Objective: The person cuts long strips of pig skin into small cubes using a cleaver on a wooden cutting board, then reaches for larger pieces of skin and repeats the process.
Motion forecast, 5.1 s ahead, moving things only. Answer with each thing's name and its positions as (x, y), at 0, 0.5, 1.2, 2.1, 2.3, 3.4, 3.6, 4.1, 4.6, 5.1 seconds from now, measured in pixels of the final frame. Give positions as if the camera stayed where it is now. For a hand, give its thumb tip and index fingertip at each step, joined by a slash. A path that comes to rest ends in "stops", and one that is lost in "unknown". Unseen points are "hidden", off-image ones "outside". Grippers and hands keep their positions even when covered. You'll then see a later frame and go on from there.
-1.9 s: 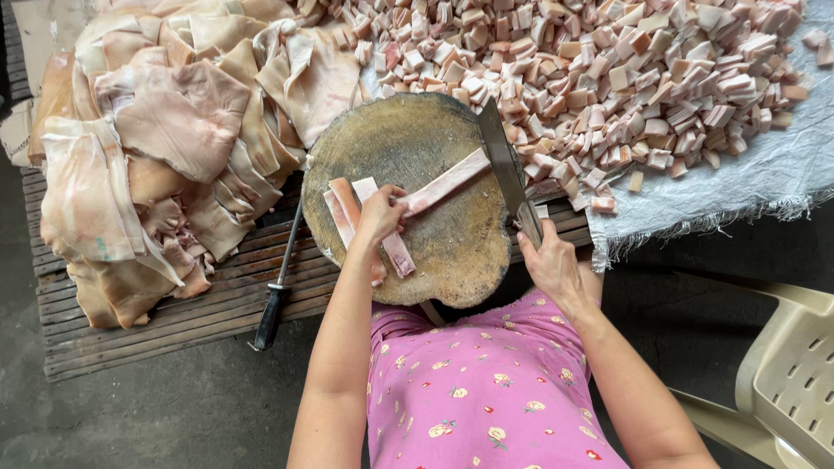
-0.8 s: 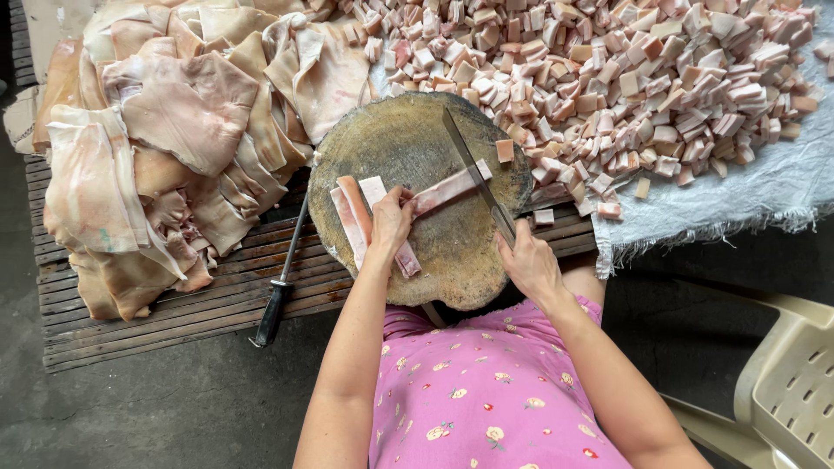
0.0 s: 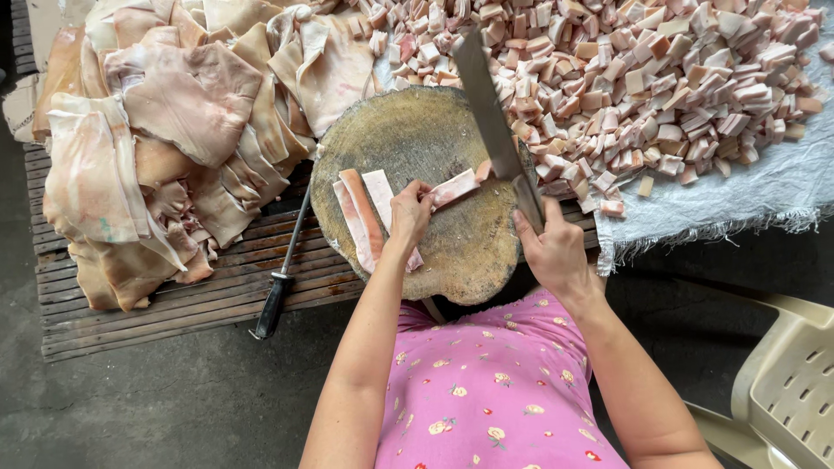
steel cleaver: (498, 133) (474, 157) (458, 183) (472, 176) (473, 180) (511, 190) (515, 184) (527, 180) (525, 175) (483, 145)
white skin strip: (390, 216) (390, 216) (390, 216) (390, 216) (390, 216) (417, 201) (427, 186) (444, 198) (437, 196) (447, 195)
left hand: (430, 195)/(430, 190) (438, 194)/(437, 193) (420, 191)/(420, 186) (433, 189)/(438, 184) (389, 185)/(393, 170) (433, 216)/(419, 206) (428, 185)/(406, 176) (412, 196)/(396, 181) (399, 215)/(393, 212) (409, 208)/(402, 204)
right hand: (518, 217)/(532, 209) (498, 230)/(511, 220) (485, 237)/(502, 230) (500, 243)/(512, 238) (511, 255)/(522, 240) (530, 257)/(544, 250) (529, 252)/(544, 247) (533, 243)/(549, 239) (528, 237)/(543, 239) (502, 221)/(515, 207)

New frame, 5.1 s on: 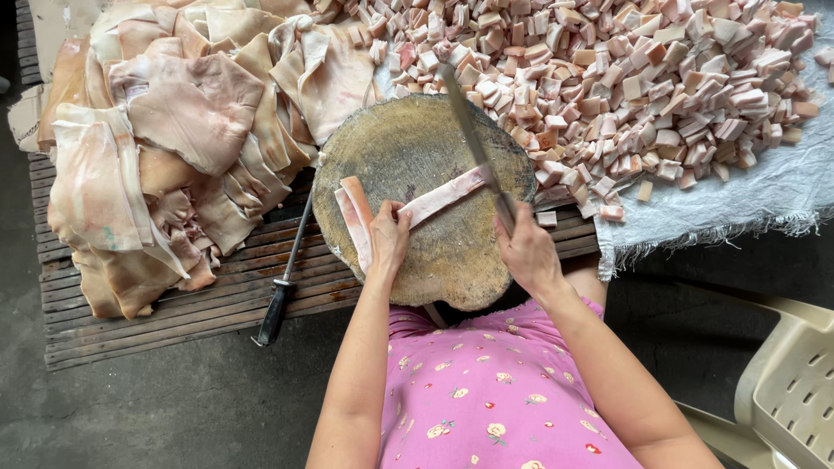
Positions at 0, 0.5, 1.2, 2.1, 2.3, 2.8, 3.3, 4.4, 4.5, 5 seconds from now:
steel cleaver: (478, 147) (501, 105) (467, 147) (464, 183) (481, 131) (458, 157) (446, 188) (518, 184) (514, 190) (503, 152)
orange-tinted skin strip: (364, 218) (364, 218) (364, 218) (364, 218) (364, 218) (364, 218) (364, 218) (475, 200) (473, 204) (446, 209)
left hand: (407, 211)/(400, 207) (411, 211)/(405, 206) (414, 207)/(410, 204) (421, 208)/(419, 201) (429, 207)/(428, 200) (430, 205)/(429, 200) (430, 210)/(425, 198) (442, 223)/(445, 192) (440, 234)/(437, 202) (405, 221)/(402, 218)
right hand: (498, 222)/(511, 208) (511, 209)/(524, 201) (485, 230)/(496, 224) (491, 245)/(503, 240) (499, 232)/(513, 219) (486, 239)/(498, 231) (472, 244)/(485, 242) (529, 247)/(546, 243) (526, 249)/(543, 243) (529, 238)/(542, 222)

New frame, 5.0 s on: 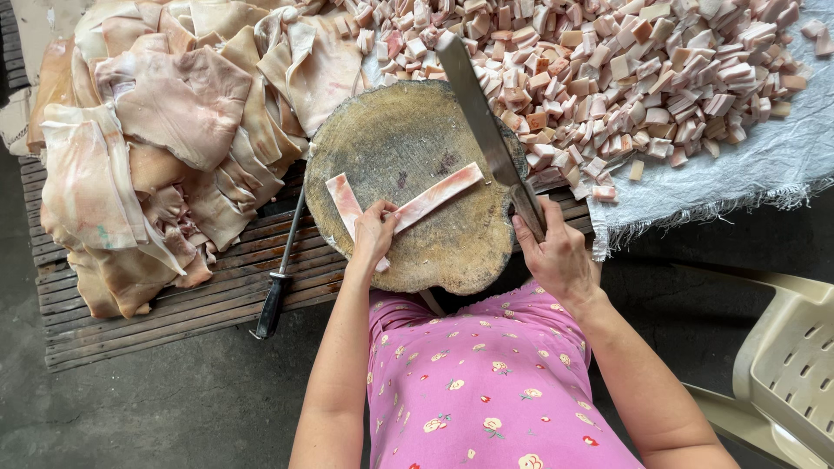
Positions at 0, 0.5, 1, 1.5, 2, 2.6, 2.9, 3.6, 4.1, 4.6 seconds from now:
steel cleaver: (490, 138) (478, 151) (460, 170) (458, 181) (447, 160) (441, 176) (448, 158) (448, 151) (479, 199) (499, 157)
orange-tinted skin strip: (434, 198) (428, 202) (424, 203) (439, 197) (432, 204) (435, 204) (430, 206) (423, 195) (461, 166) hidden
left hand: (396, 213)/(393, 210) (397, 213)/(394, 208) (396, 216)/(393, 211) (409, 207)/(405, 205) (410, 204)/(407, 202) (419, 203)/(418, 203) (419, 204)/(418, 201) (404, 200)/(401, 190) (369, 235)/(329, 216) (375, 230)/(355, 225)
right hand: (518, 224)/(531, 207) (504, 215)/(515, 208) (495, 231)/(504, 229) (483, 235)/(500, 222) (475, 233)/(488, 230) (469, 241)/(486, 234) (479, 231)/(490, 221) (484, 237)/(494, 222) (526, 244)/(539, 237) (519, 226)/(533, 212)

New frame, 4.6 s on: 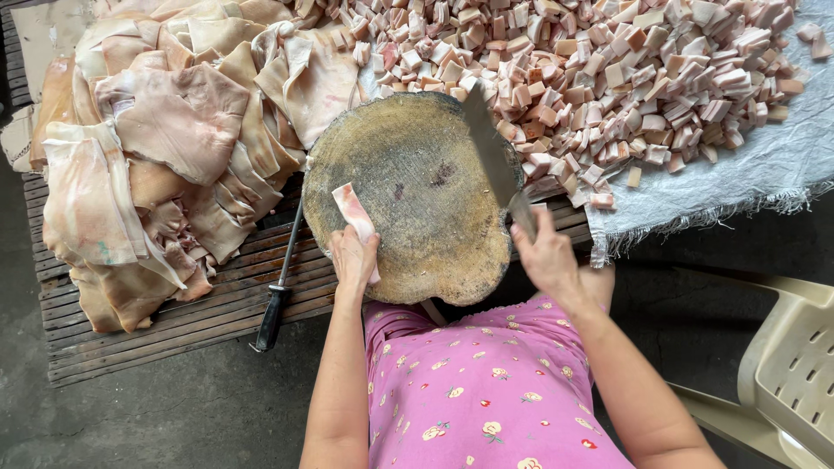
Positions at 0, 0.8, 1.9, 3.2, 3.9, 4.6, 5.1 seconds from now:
steel cleaver: (496, 162) (483, 173) (444, 132) (442, 188) (435, 186) (438, 179) (422, 192)
white skin strip with pink blotches: (357, 227) (415, 208) stops
left hand: (377, 235)/(357, 231) (376, 215)/(375, 209) (378, 227)/(375, 223) (395, 219)/(391, 215) (402, 216)/(395, 215) (413, 215)/(410, 212) (419, 215)/(413, 210)
right hand: (518, 228)/(531, 214) (499, 231)/(513, 225) (472, 220)/(488, 214) (467, 243)/(481, 237) (465, 245)/(478, 243) (473, 247)/(484, 237) (461, 250)/(472, 247)

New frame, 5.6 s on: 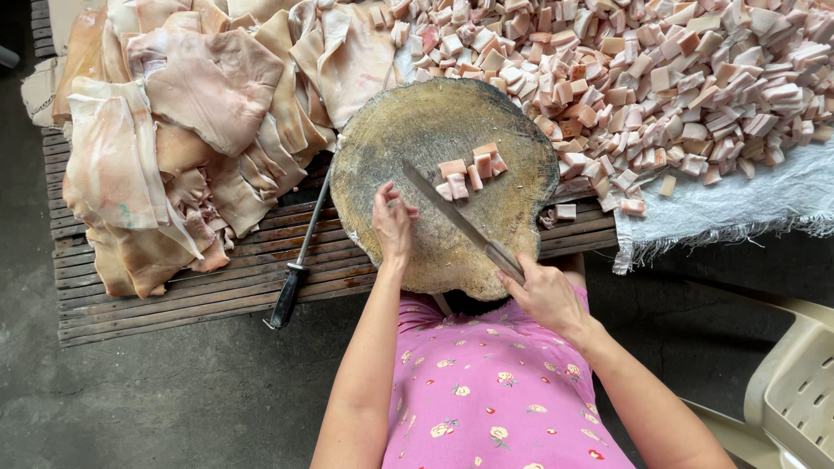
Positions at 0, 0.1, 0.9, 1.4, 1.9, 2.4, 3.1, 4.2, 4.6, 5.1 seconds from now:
steel cleaver: (459, 219) (469, 220) (464, 161) (468, 153) (479, 157) (513, 170) (527, 177) (524, 176) (526, 178) (531, 179)
large pink pig skin slab: (207, 86) (207, 86) (207, 86) (207, 76) (164, 103) (394, 191) (442, 186) (430, 192) (416, 162) (436, 181)
left hand: (402, 199)/(396, 185) (400, 204)/(396, 192) (308, 138)/(302, 134) (232, 112)/(235, 125) (121, 42)/(124, 57) (396, 119)/(394, 133) (398, 183)/(385, 169) (473, 234)/(477, 222) (392, 142)/(404, 135) (418, 204)/(426, 184)
right hand: (502, 273)/(515, 264) (512, 273)/(524, 266) (481, 224)/(496, 220) (486, 215)/(507, 215) (494, 217)/(514, 217) (526, 235)/(536, 234) (529, 241)/(547, 238) stops

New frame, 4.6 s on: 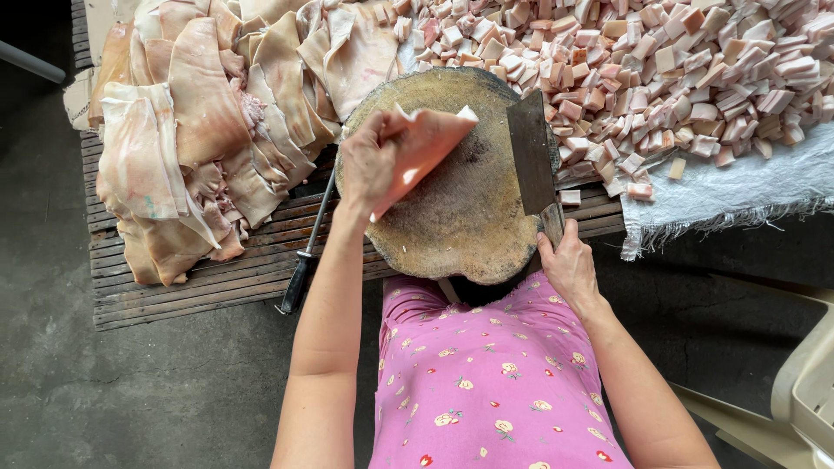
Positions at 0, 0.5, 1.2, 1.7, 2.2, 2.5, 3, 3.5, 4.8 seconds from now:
steel cleaver: (536, 165) (541, 166) (546, 167) (552, 164) (503, 156) (550, 148) (499, 139) (485, 105) (481, 122)
large pink pig skin slab: (417, 150) (435, 169) (456, 118) (461, 155) (442, 175) (448, 176) (446, 182) (441, 181) (416, 194)
left hand: (396, 133)/(408, 125) (424, 194)/(432, 174) (355, 89)/(351, 83) (448, 194)/(408, 171) (418, 208)/(382, 174) (422, 209)/(387, 177) (428, 219)/(389, 189) (419, 181)/(400, 169) (382, 194)/(371, 186)
right hand: (540, 234)/(560, 230) (542, 230)/(560, 227) (544, 233)/(562, 233) (546, 230)/(556, 229) (520, 227)/(536, 213) (559, 215)/(578, 206) (513, 207)/(529, 200) (496, 167)/(516, 156) (489, 183)/(508, 176)

